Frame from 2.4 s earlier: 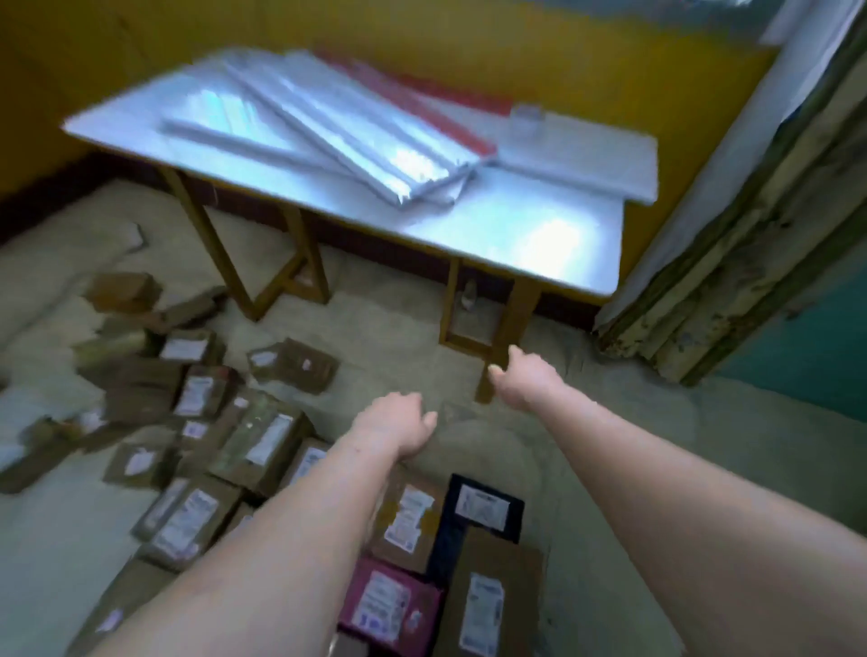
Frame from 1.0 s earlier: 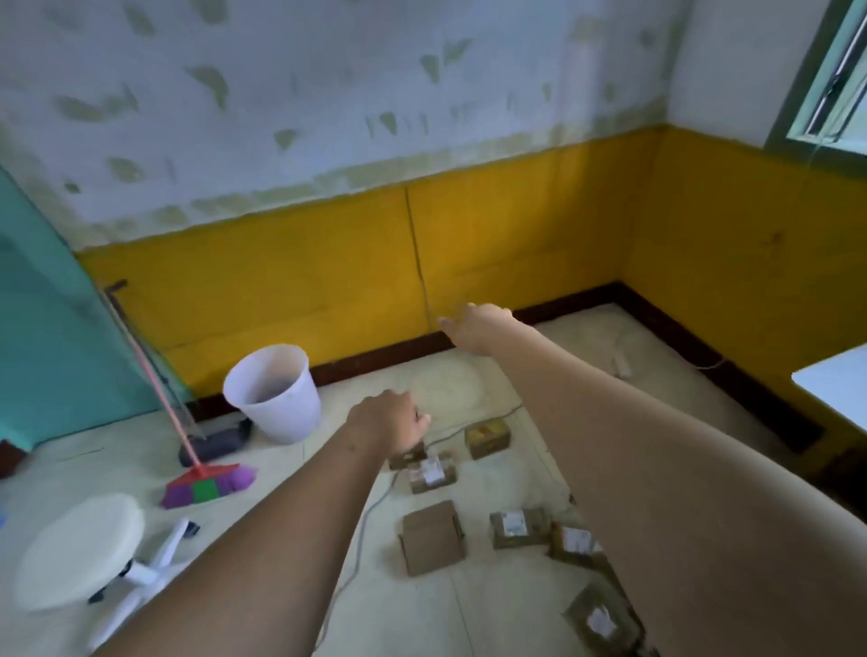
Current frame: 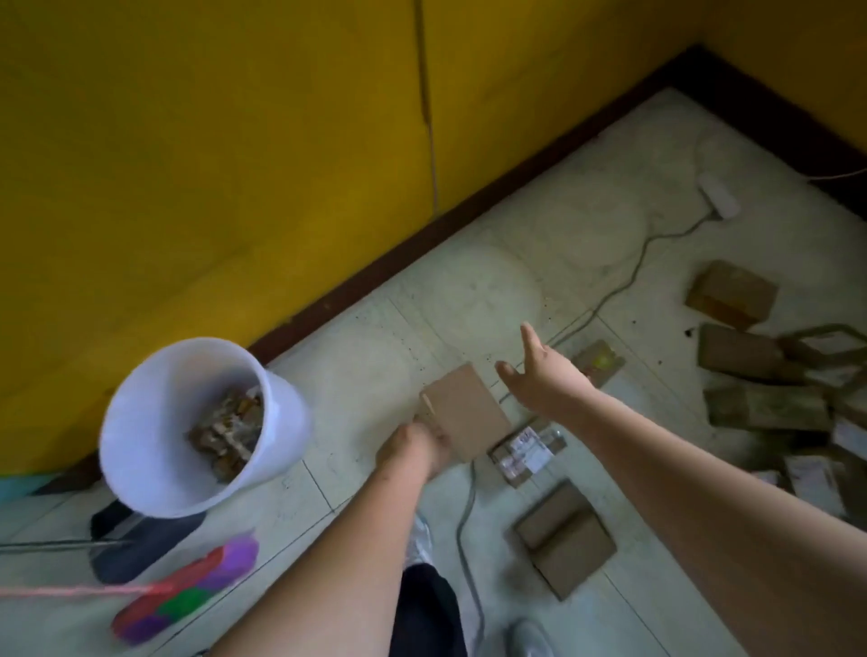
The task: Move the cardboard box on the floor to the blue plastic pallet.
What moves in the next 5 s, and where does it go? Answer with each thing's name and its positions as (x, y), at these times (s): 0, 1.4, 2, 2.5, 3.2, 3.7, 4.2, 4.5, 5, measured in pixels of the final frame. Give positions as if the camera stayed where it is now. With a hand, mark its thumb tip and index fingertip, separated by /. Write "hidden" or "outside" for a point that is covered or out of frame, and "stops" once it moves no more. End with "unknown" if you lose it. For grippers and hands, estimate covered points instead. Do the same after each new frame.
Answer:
large cardboard box with red-circled label: (465, 410) hidden hidden hidden hidden outside outside outside outside

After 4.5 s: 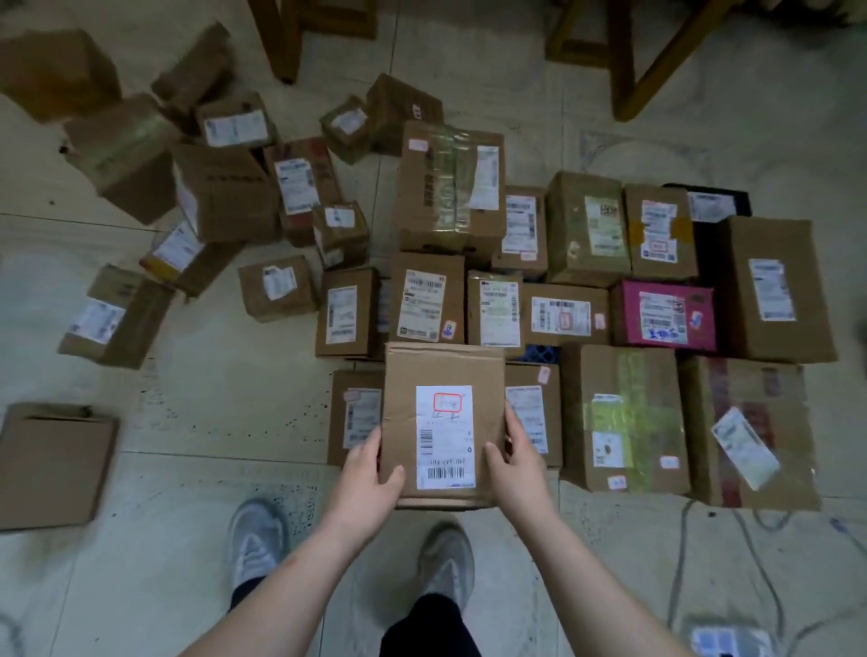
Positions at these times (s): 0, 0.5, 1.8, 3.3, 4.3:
large cardboard box with red-circled label: (443, 424) (450, 425) hidden (420, 429) (420, 429)
flat brown mailer box with white label: (51, 467) (51, 467) (30, 475) (564, 325) (546, 416)
left hand: (402, 463)/(385, 420) (331, 463)/(323, 436) (16, 506)/(8, 531) (514, 289)/(489, 282) (524, 363)/(509, 355)
right hand: (489, 446)/(504, 399) (435, 380)/(470, 337) (26, 444)/(30, 397) (640, 342)/(645, 333) (577, 470)/(599, 448)

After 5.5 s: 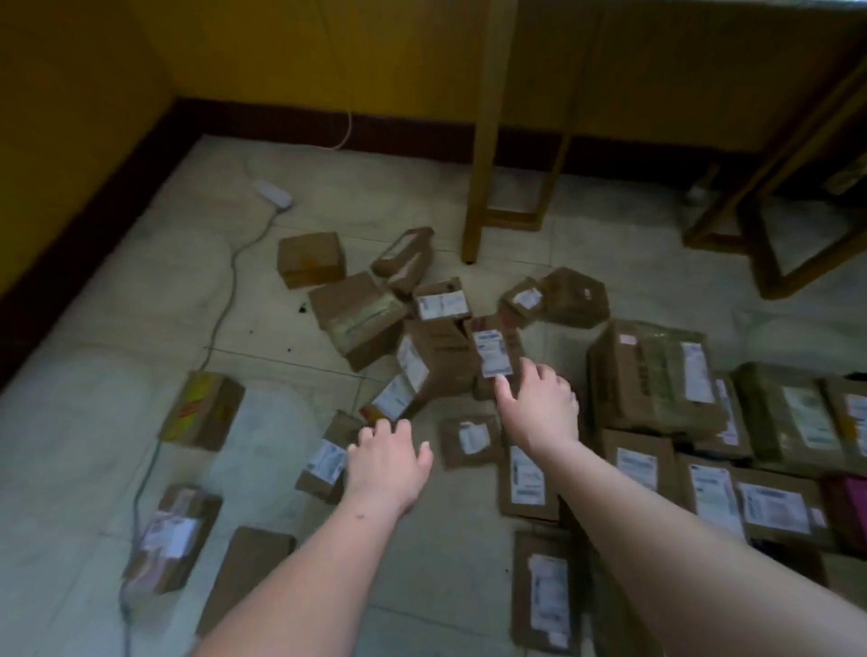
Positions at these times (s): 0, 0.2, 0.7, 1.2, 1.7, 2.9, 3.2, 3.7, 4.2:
cardboard box with black characters and red-cornered label: (436, 358) (436, 358) (438, 358) (455, 333) outside hidden outside outside (836, 517)
left hand: (426, 438)/(405, 428) (319, 430)/(302, 421) (384, 370)/(371, 371) (446, 331)/(429, 332) unknown
right hand: (502, 373)/(525, 356) (405, 366)/(437, 342) (429, 321)/(458, 323) (470, 319)/(484, 312) unknown

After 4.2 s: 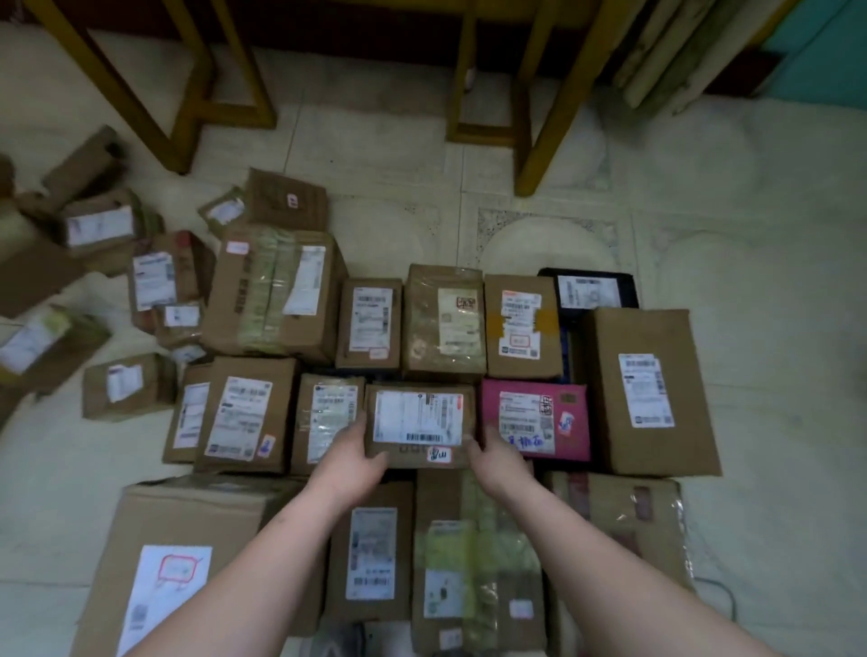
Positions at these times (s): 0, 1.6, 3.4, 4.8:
cardboard box with black characters and red-cornered label: (420, 424) hidden (437, 415) (437, 415)
flat brown mailer box with white label: outside outside outside (240, 407)

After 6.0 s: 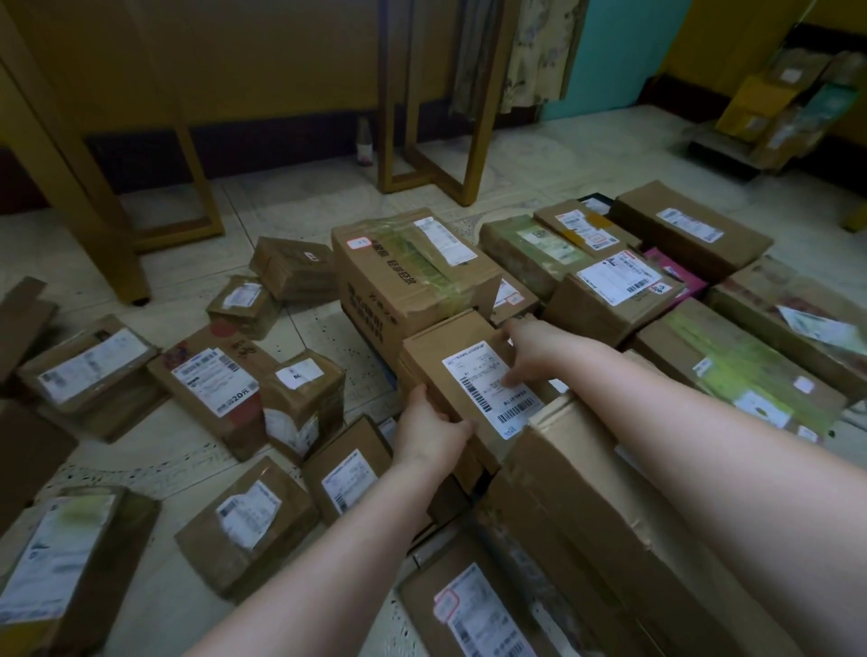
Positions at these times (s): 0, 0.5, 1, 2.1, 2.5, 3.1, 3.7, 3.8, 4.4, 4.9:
small cardboard box with wraparound label: (302, 400) (302, 400) (274, 362) (551, 311) (547, 321) stops
small taped box with torn label: (248, 526) (248, 526) (248, 526) (248, 526) (248, 526) (243, 510) (473, 164) (623, 166) (692, 380) (694, 388)
left hand: (474, 418)/(440, 383) (219, 466)/(202, 468) (272, 410)/(232, 387) (447, 351)/(427, 304) (308, 412)/(294, 394) (221, 512)/(220, 526) (420, 168)/(401, 130) (566, 156)/(522, 138) (728, 457)/(689, 360) (670, 392)/(630, 332)
right hand: (503, 386)/(506, 340) (280, 364)/(302, 321) (249, 352)/(289, 302) (558, 334)/(597, 296) (443, 260)/(476, 237) (254, 507)/(279, 480) (526, 136)/(549, 156) (687, 132)/(678, 160) (731, 377)/(708, 398) (713, 353)/(700, 370)

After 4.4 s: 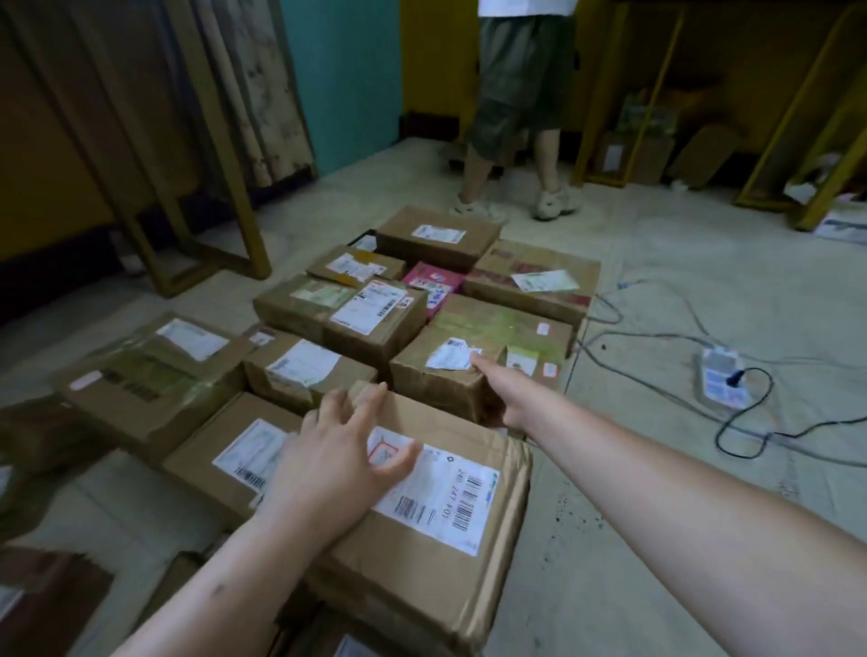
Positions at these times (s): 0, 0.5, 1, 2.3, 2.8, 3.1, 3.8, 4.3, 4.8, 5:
flat brown mailer box with white label: (207, 648) (207, 648) (207, 648) (215, 435) (229, 467) (228, 448) stops
flat mailer box with red-stamped label: (253, 576) (253, 576) (253, 576) (253, 576) (253, 576) (253, 576) (232, 602) outside (336, 277) (477, 318)
left hand: (422, 440)/(384, 370) (350, 413)/(328, 369) outside (181, 468)/(193, 481) (218, 479)/(225, 507) (148, 610)/(149, 629) (180, 598)/(181, 594) outside (214, 290)/(212, 284) (382, 308)/(376, 301)
right hand: (463, 355)/(465, 376) (432, 346)/(432, 362) (77, 591)/(103, 566) (286, 410)/(285, 403) (250, 402)/(253, 386) (102, 543)/(114, 534) (269, 597)/(285, 587) (22, 586)/(67, 540) (440, 244)/(442, 244) (552, 324)/(544, 320)

